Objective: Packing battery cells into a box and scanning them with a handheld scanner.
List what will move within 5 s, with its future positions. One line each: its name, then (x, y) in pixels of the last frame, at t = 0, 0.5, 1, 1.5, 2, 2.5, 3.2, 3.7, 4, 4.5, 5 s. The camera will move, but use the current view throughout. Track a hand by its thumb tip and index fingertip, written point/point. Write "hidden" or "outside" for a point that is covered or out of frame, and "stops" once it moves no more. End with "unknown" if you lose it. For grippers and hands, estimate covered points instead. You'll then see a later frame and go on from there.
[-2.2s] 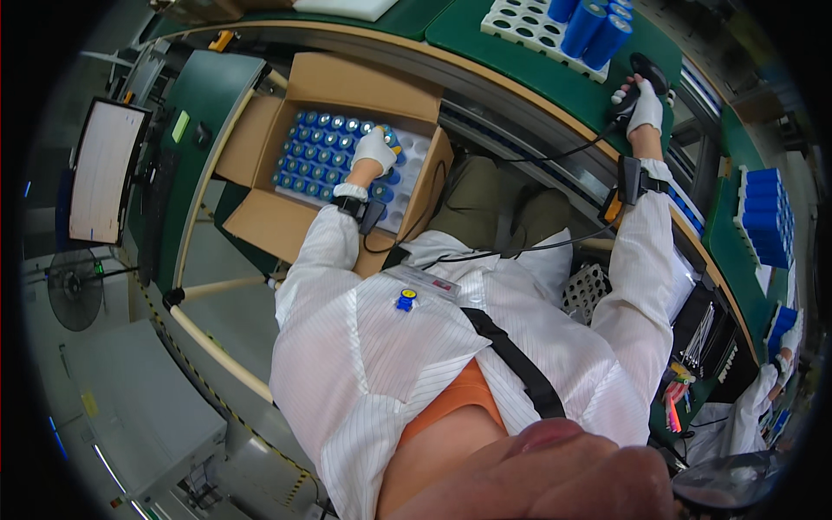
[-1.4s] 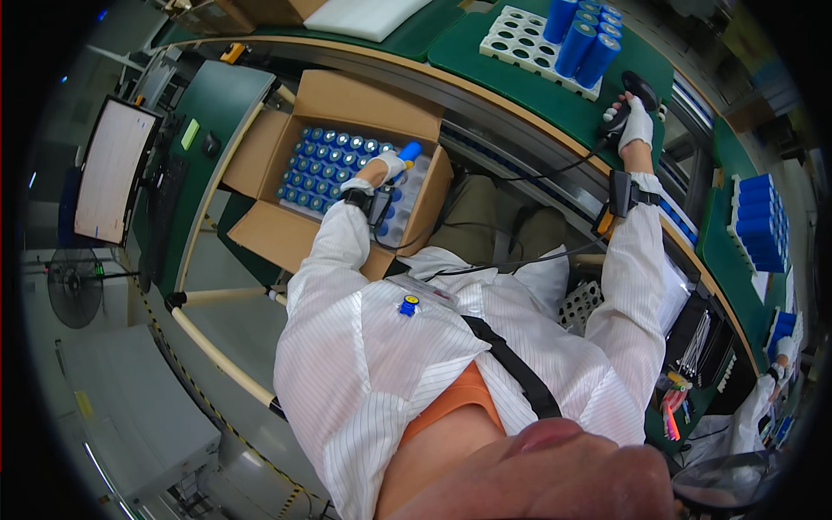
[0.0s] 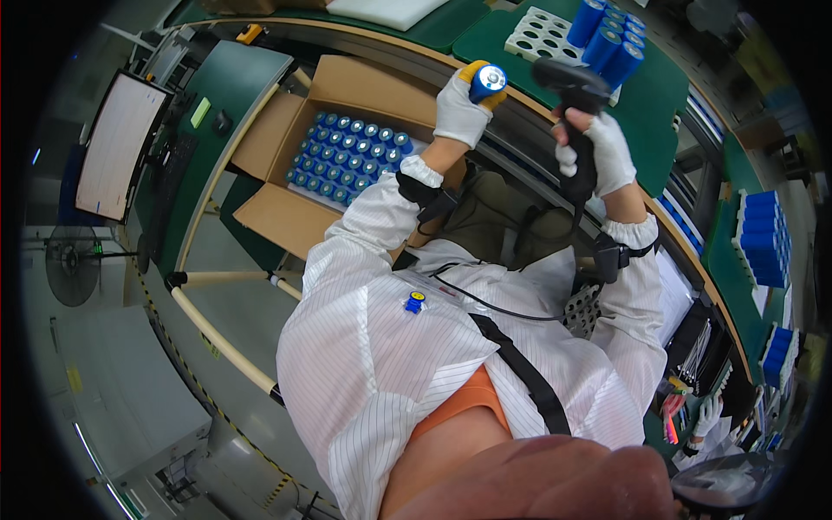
black handheld barcode scanner: (576, 107) (663, 109) (648, 108) (648, 107) (652, 104) (649, 108) (646, 103) (676, 106) (612, 114) (640, 103) (661, 117)
blue cylindrical battery cell: (487, 83) (578, 25) (586, 32) (587, 29) stops
blue cylindrical battery cell: hidden hidden hidden hidden hidden (404, 151) (392, 136) (442, 92) (481, 66) (523, 61) (579, 44)
left hand: (502, 91)/(488, 67) (587, 33)/(566, 12) (583, 33)/(567, 21) (587, 36)/(567, 21) (432, 116)/(422, 107) (411, 174)/(411, 173) (385, 147)/(392, 142) (451, 69)/(459, 80) (499, 76)/(470, 53) (537, 80)/(522, 47) (585, 48)/(569, 24)
right hand: (577, 110)/(565, 111) (657, 101)/(649, 103) (646, 103)/(638, 103) (646, 102)/(638, 103) (647, 100)/(641, 102) (645, 101)/(639, 104) (642, 99)/(636, 101) (671, 101)/(658, 95) (606, 120)/(591, 119) (635, 100)/(620, 98) (656, 107)/(648, 109)

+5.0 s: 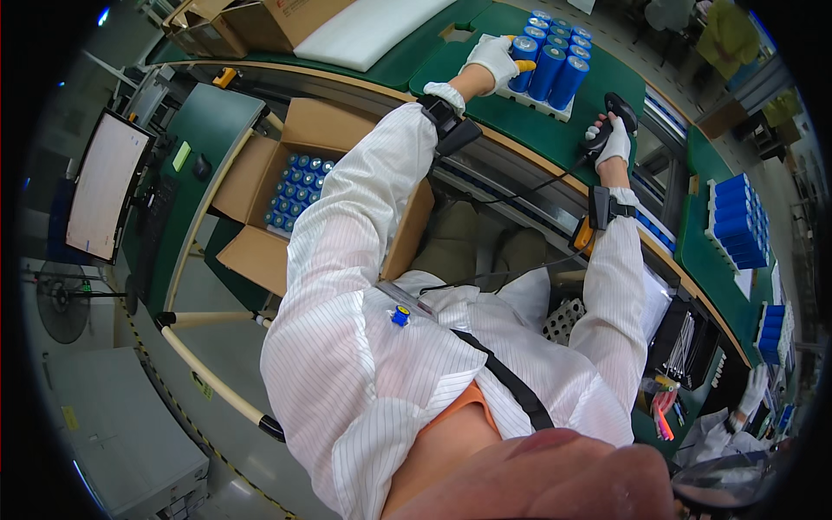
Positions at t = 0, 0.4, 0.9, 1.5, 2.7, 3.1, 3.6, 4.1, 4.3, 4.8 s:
black handheld barcode scanner: (615, 120) (608, 116) (609, 118) (610, 112) (472, 176) (614, 111) (601, 110) (599, 109) (597, 110) (598, 100)
blue cylindrical battery cell: hidden hidden hidden (367, 235) (427, 111) (482, 43) (514, 27) (514, 27) (510, 28) (544, 47)
left hand: (531, 65)/(514, 43) (532, 66)/(506, 52) (475, 87)/(455, 72) (370, 242)/(362, 227) (433, 76)/(439, 92) (504, 29)/(493, 13) (528, 23)/(517, 6) (527, 24)/(515, 12) (514, 30)/(499, 13) (372, 224)/(367, 211)
right hand: (609, 110)/(602, 115) (604, 111)/(596, 114) (601, 111)/(594, 116) (602, 107)/(595, 112) (481, 198)/(483, 179) (606, 102)/(597, 108) (597, 106)/(589, 112) (596, 104)/(587, 110) (591, 105)/(583, 111) (592, 96)/(586, 102)

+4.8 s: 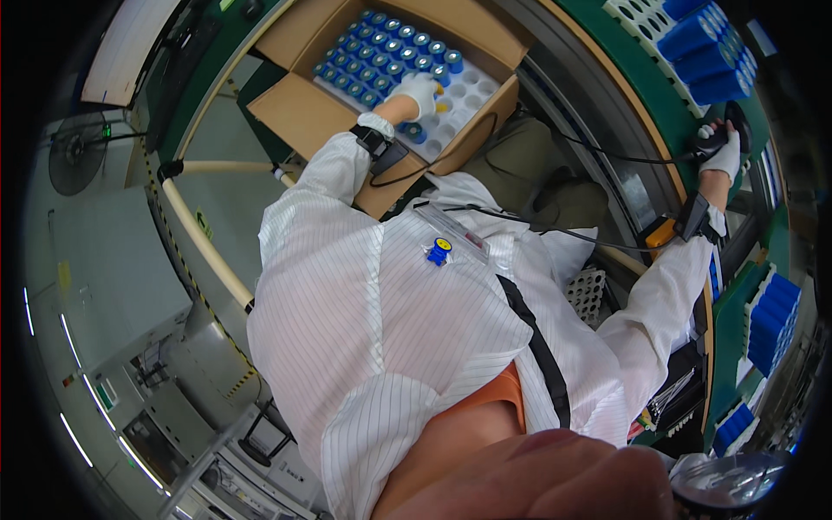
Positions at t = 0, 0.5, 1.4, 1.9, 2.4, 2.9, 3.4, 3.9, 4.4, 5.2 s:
black handheld barcode scanner: (729, 127) (731, 144) (718, 136) (732, 174) (725, 186) (739, 183) (742, 184) (748, 163) (587, 151) (599, 169)
blue cylindrical battery cell: hidden hidden hidden hidden hidden hidden (409, 102) (420, 55) (526, 38) (599, 58)
white perforated cell holder tray: (658, 39) (658, 39) (673, 53) (698, 87) (689, 85) stops
left hand: (440, 107)/(439, 92) (423, 128)/(418, 113) (621, 12)/(618, 3) (656, 49)/(650, 39) (578, 22)/outside (417, 127)/(409, 102) (406, 125)/(404, 112) (397, 30)/(415, 29) (515, 2)/(542, 25) (626, 37)/(623, 52)
right hand: (726, 119)/(717, 119) (728, 133)/(719, 132) (720, 126)/(711, 124) (733, 165)/(724, 160) (731, 175)/(728, 173) (741, 180)/(737, 171) (745, 183)/(739, 175) (736, 149)/(742, 136) (564, 171)/(560, 170) (575, 175)/(571, 184)

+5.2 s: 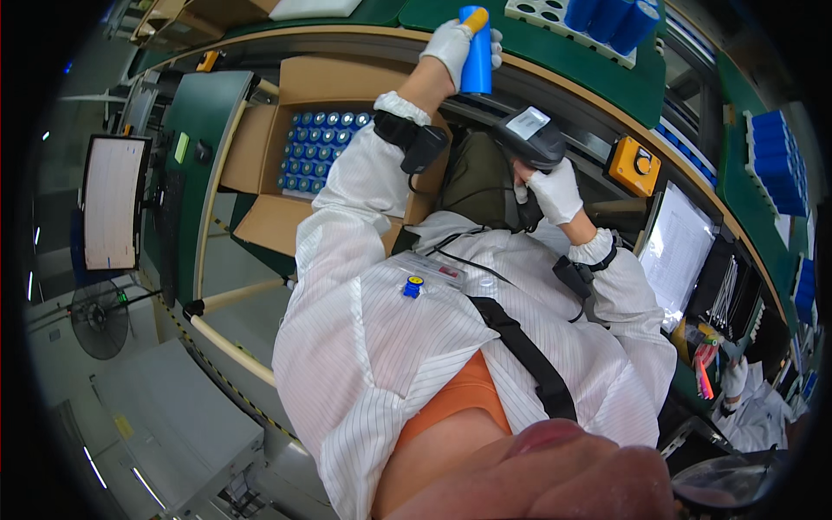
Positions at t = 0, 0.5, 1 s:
blue cylindrical battery cell: (476, 52) outside outside
left hand: (482, 19)/(490, 32) outside outside

